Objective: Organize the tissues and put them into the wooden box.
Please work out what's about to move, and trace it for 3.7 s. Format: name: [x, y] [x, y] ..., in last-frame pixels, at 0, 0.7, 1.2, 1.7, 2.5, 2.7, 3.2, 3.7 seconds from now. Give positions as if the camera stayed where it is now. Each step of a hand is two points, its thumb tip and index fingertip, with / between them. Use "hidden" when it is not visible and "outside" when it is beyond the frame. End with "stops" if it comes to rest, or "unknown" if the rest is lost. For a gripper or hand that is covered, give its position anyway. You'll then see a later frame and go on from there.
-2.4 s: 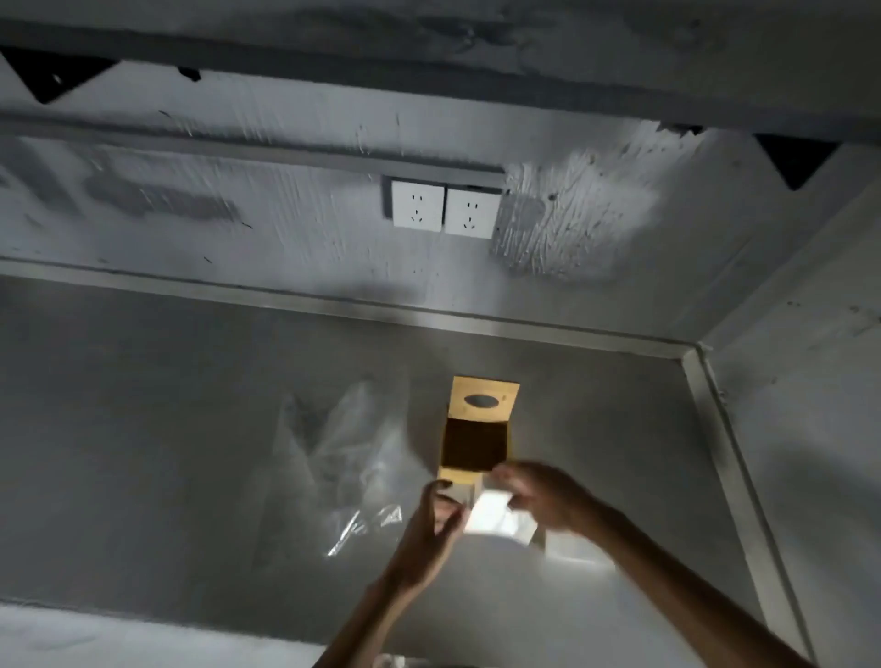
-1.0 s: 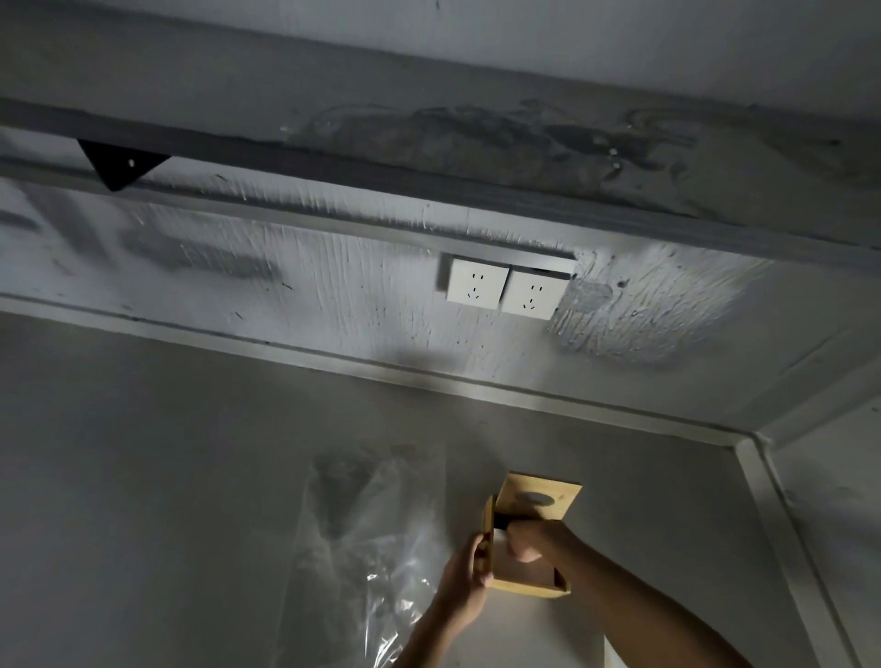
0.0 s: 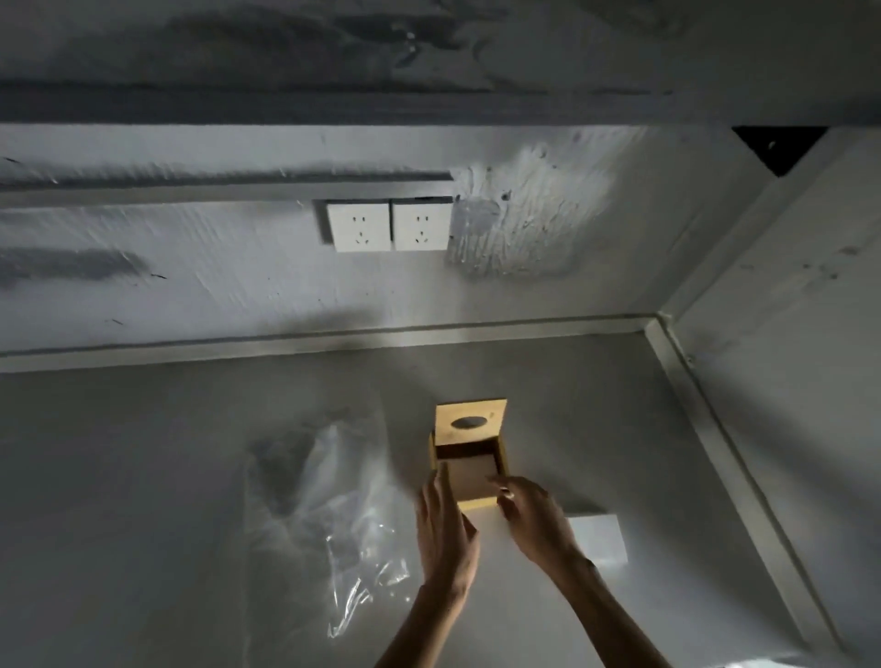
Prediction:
stack of white tissues: [596, 539] [575, 541] [596, 563] [603, 562] [587, 579] [563, 580] [479, 473] [479, 476]
left hand: [452, 520]/[446, 467] [572, 559]/[549, 515] [603, 597]/[591, 563] [600, 607]/[596, 552] [597, 593]/[579, 561] [572, 579]/[544, 554] [437, 502]/[437, 478] [444, 504]/[448, 479]
right hand: [499, 499]/[490, 480] [616, 562]/[614, 545] [650, 588]/[635, 547] [634, 616]/[642, 543] [632, 615]/[611, 579] [587, 579]/[567, 553] [482, 453]/[464, 437] [478, 453]/[470, 455]

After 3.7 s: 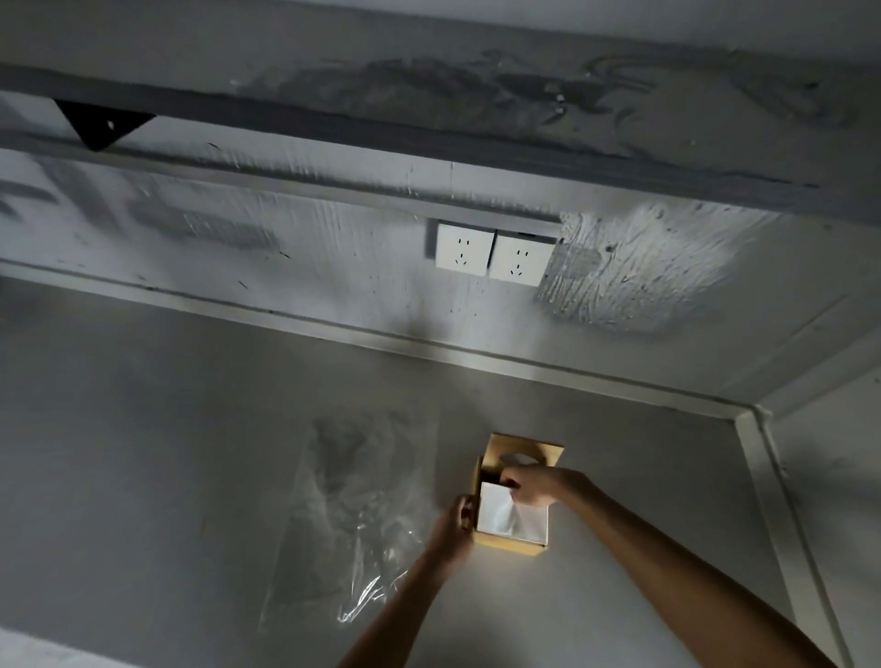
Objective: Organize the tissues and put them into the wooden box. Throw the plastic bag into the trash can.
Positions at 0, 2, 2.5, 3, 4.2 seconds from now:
wooden tissue box with hinged lid: [513, 501] [513, 501] [513, 501] [518, 505] [524, 474]
left hand: [471, 529]/[481, 506] [483, 499]/[484, 468] [488, 485]/[488, 471] [501, 453]/[501, 453] [388, 472]/[403, 464]
right hand: [517, 489]/[508, 488] [546, 512]/[541, 503] [546, 502]/[544, 481] [566, 462]/[543, 469] [519, 496]/[515, 489]

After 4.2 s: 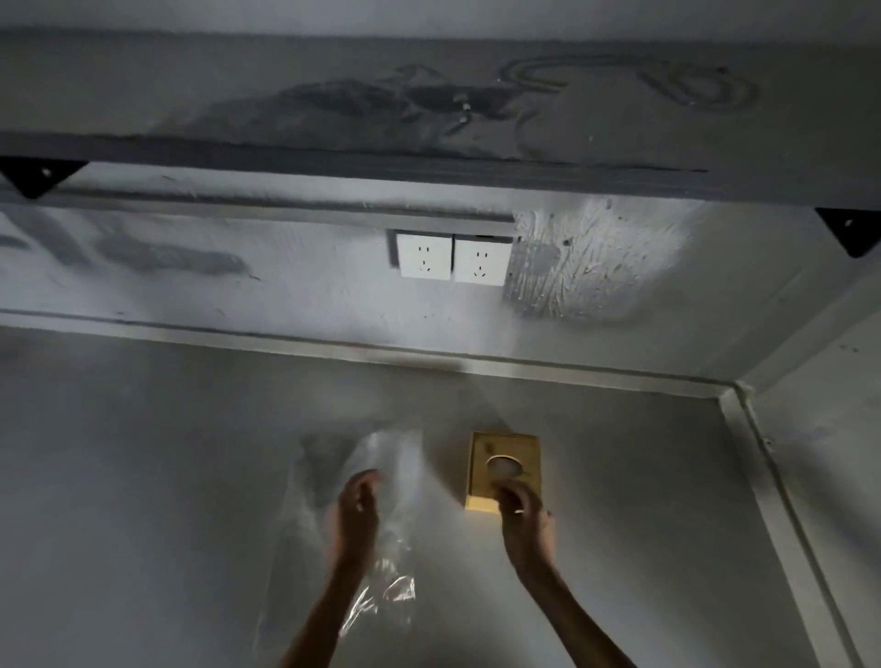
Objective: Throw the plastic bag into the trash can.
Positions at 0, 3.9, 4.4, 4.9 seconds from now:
clear plastic bag: [344, 537] hidden outside outside

